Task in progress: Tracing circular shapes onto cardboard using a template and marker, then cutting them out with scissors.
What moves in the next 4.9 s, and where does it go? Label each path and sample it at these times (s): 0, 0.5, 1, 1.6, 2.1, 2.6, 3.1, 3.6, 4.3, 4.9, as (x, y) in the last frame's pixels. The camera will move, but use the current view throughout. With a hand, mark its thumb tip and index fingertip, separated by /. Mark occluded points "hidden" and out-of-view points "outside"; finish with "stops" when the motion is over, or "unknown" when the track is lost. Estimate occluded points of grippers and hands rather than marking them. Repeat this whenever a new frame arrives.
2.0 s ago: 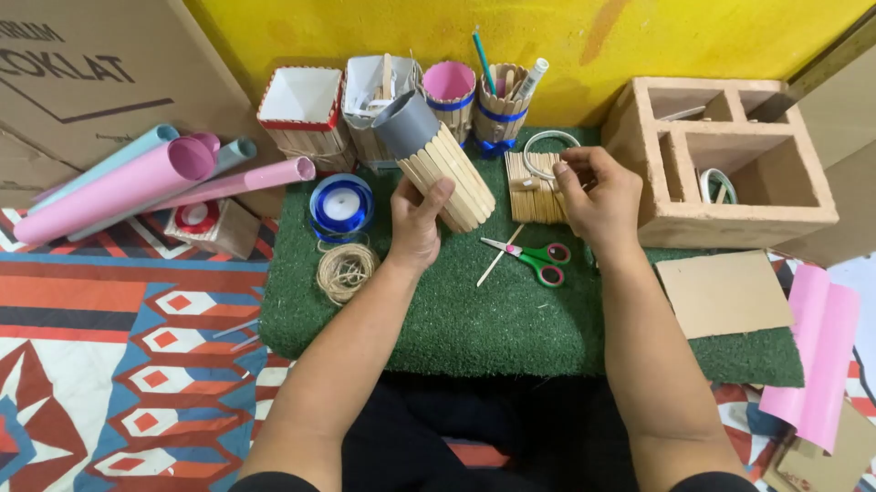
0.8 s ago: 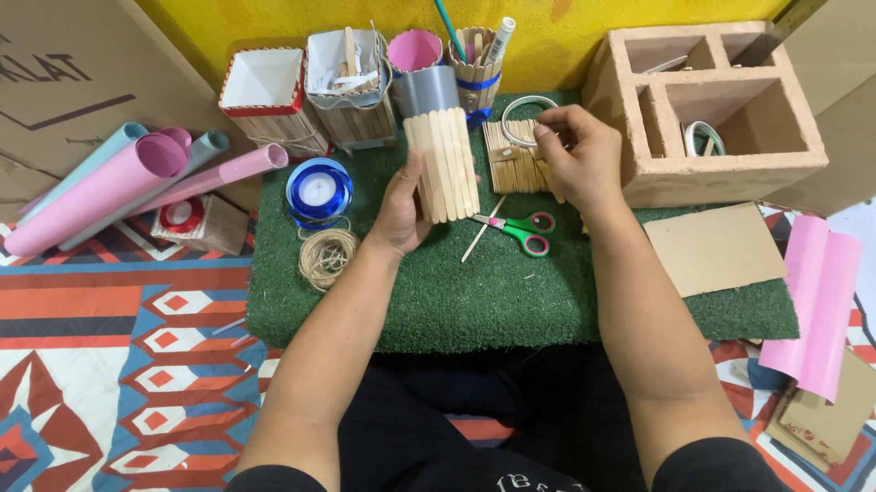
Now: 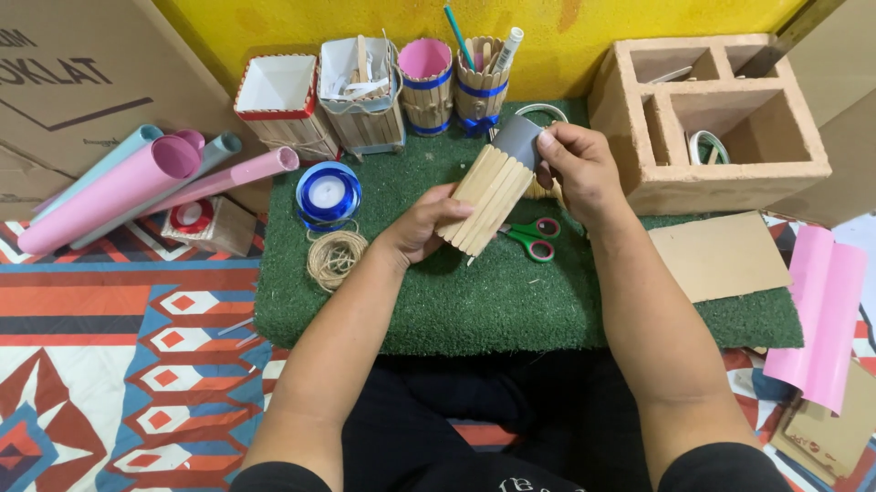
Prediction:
gray plastic pipe: (508, 156) (507, 169) (576, 135) (610, 84) (605, 91) (595, 96) (589, 98) (554, 174) (504, 193) (462, 238)
plain popsicle-stick cylinder with pink lining: (486, 201) (487, 217) (483, 228) (431, 162) (442, 160) (428, 139) stops
left hand: (472, 210)/(490, 192) (496, 254)/(492, 221) (485, 263)/(492, 223) (406, 161)/(437, 143) (431, 171)/(439, 149) (447, 171)/(406, 127) (452, 171)/(407, 125) (476, 220)/(451, 154) (496, 249)/(469, 182) (459, 281)/(428, 228)
right hand: (541, 133)/(534, 152) (539, 150)/(537, 169) (679, 89)/(657, 99) (693, 110)/(673, 103) (688, 111)/(669, 100) (679, 111)/(662, 95) (672, 113)/(658, 100) (635, 130)/(620, 141) (563, 210)/(575, 171) (709, 267)/(774, 263)

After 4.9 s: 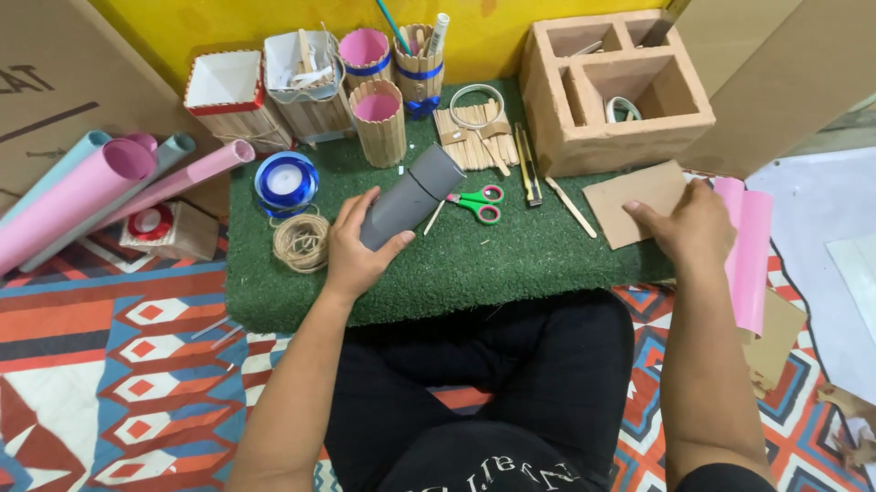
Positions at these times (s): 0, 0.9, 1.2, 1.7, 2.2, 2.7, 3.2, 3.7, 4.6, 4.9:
gray plastic pipe: (409, 198) (325, 202) (331, 192) (360, 194) (363, 197) (370, 185) (391, 172) (395, 156) (390, 164) (393, 166)
rectangular cardboard piece: (638, 204) (401, 215) (394, 220) (398, 217) (398, 217) (398, 217) (398, 217) (398, 217) (414, 223) (409, 226)
white marker: (437, 38) (437, 38) (437, 38) (437, 38) (437, 38) (436, 28) (503, 23) (511, 157) (507, 175) (508, 175)
green and pink scissors: (471, 202) (471, 202) (471, 202) (471, 202) (503, 182) (479, 179) stops
black marker cap: hidden hidden hidden hidden hidden hidden (442, 64) (460, 188) (461, 206) (460, 207)
left hand: (410, 236)/(377, 192) (383, 234)/(347, 198) (374, 230)/(346, 195) (405, 231)/(369, 196) (414, 227)/(370, 201) (406, 221)/(368, 193) (418, 215)/(374, 173) (429, 202)/(382, 159) (426, 210)/(378, 176) (427, 220)/(380, 178)
right hand: (630, 209)/(682, 199) (429, 190)/(427, 157) (449, 214)/(424, 157) (452, 210)/(437, 191) (456, 214)/(459, 203) (419, 33)/(440, 27) outside (515, 139)/(522, 125) (514, 156)/(516, 142) (514, 156)/(516, 143)

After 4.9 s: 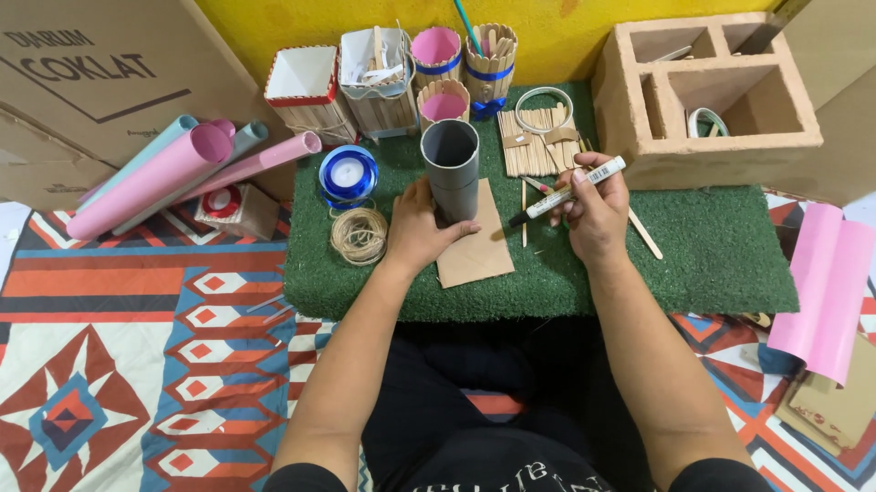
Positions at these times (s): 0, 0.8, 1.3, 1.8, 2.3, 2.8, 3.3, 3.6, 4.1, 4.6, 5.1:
white marker: (572, 189) (528, 270) (548, 333) (556, 188) (531, 147) (515, 147) (516, 203) (497, 242) (454, 265) (428, 261) (541, 228)
black marker cap: (517, 219) hidden hidden (391, 199) hidden hidden hidden hidden hidden hidden hidden
left hand: (482, 230)/(437, 183) (476, 280)/(485, 257) (439, 257)/(425, 276) (445, 198)/(397, 161) (505, 164)/(427, 92) (490, 161)/(434, 137) (483, 157)/(430, 139) stops
right hand: (582, 170)/(585, 155) (508, 265)/(520, 265) (507, 314)/(496, 321) (542, 182)/(538, 176) (504, 149)/(504, 169) (490, 155)/(491, 169) (500, 203)/(500, 200) (479, 235)/(480, 224) (454, 260)/(451, 233) (425, 247)/(427, 231) (526, 222)/(525, 220)

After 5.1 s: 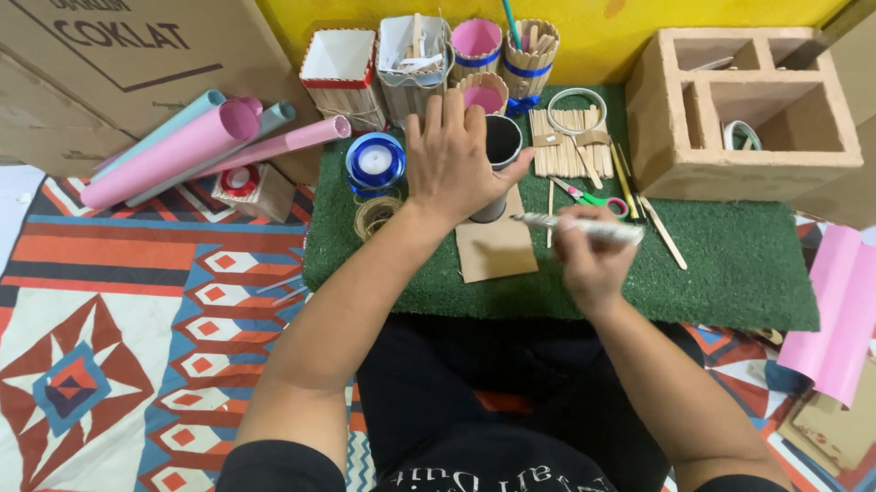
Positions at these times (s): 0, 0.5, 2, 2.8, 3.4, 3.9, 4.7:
gray plastic pipe: (497, 165) (495, 166) (496, 164) (491, 197) (504, 219) stops
rectangular cardboard piece: (494, 231) (494, 231) (488, 239) (516, 233) (524, 235) (526, 226) (526, 226)
white marker: (579, 227) (598, 159) (523, 233) (547, 214) (560, 225) (592, 209) (461, 282)
left hand: (527, 150)/(476, 128) (526, 151)/(473, 128) (521, 152)/(467, 108) (515, 178)/(505, 108) (582, 177)/(541, 133) (563, 174)/(525, 169) (555, 172)/(530, 167)
right hand: (563, 220)/(561, 218) (605, 146)/(589, 162) (466, 273)/(509, 223) (563, 268)/(537, 214) (582, 249)/(547, 217) (569, 238)/(575, 205) (460, 282)/(456, 257)

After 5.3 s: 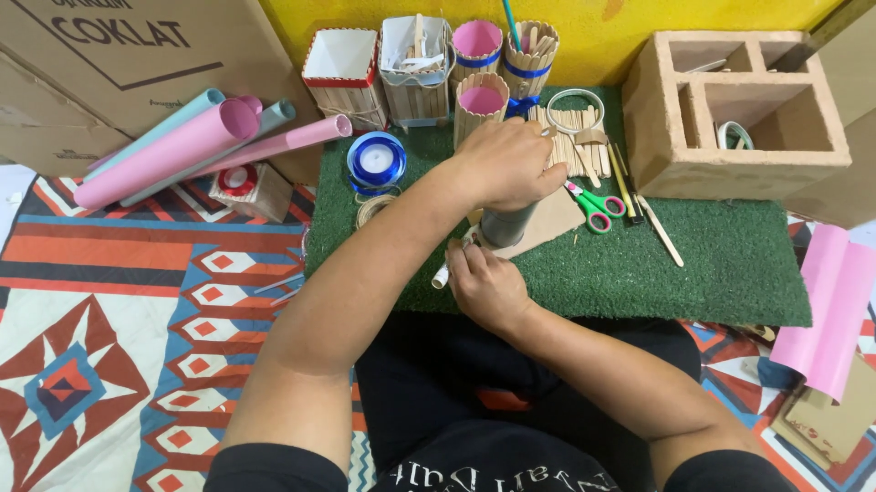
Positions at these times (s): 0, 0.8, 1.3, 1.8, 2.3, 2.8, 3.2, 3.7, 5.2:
gray plastic pipe: (506, 219) (505, 219) (505, 220) (504, 220) (505, 220) (513, 208) (512, 194) (514, 171) (563, 175)
rectangular cardboard piece: (531, 217) (531, 217) (531, 217) (531, 217) (531, 217) (535, 223) (530, 218) (514, 215) (510, 217)
white marker: (452, 264) (475, 278) (510, 283) (545, 265) (565, 251) (590, 208) (581, 213) stops
black marker cap: hidden hidden hidden hidden hidden hidden (478, 150) (475, 140) (530, 100)
left hand: (561, 169)/(532, 165) (561, 168)/(531, 164) (557, 169)/(529, 164) (557, 170)/(529, 166) (557, 172)/(529, 167) (569, 140)/(538, 150) (538, 238)/(497, 148) (552, 188)/(492, 141) (591, 159)/(549, 103)
right hand: (457, 259)/(455, 243) (475, 282)/(469, 259) (503, 280)/(500, 268) (526, 263)/(523, 255) (545, 251)/(543, 244) (561, 239)/(571, 215) (548, 242)/(561, 214) (551, 245)/(561, 214) (558, 242)/(563, 217)

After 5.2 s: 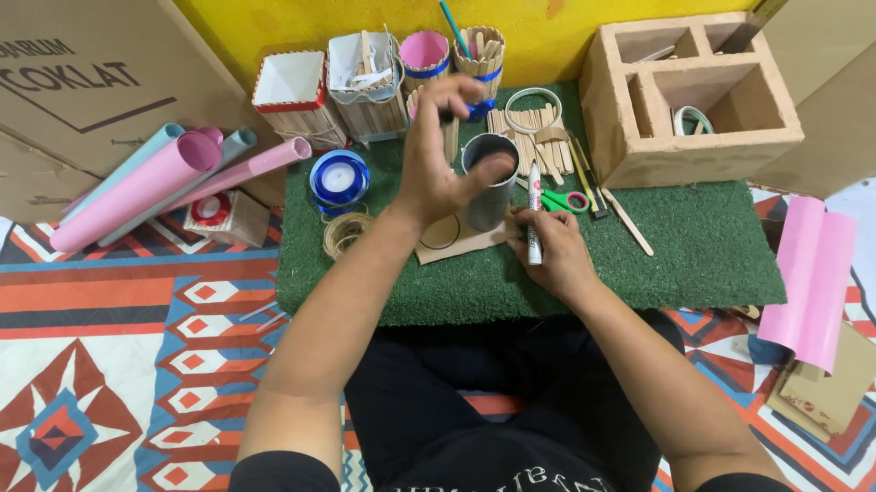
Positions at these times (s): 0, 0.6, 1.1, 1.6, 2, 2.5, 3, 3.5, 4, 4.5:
gray plastic pipe: (489, 184) (493, 202) (494, 202) (493, 204) (494, 204) (493, 205) stops
white marker: (534, 213) (536, 213) (573, 156) (548, 136) (549, 132) (556, 179) (536, 237) (515, 261) (494, 264) (462, 260)
left hand: (510, 167)/(469, 116) (538, 85)/(497, 89) (534, 94)/(498, 95) (532, 97)/(498, 95) (534, 98)/(497, 98) stops
right hand: (516, 245)/(517, 220) (516, 234)/(515, 219) (566, 146)/(554, 151) (524, 142)/(524, 155) (518, 148)/(521, 159) (542, 178)/(538, 181) (524, 231)/(527, 222) (504, 252)/(506, 243) (482, 253)/(484, 244) (454, 245)/(458, 237)

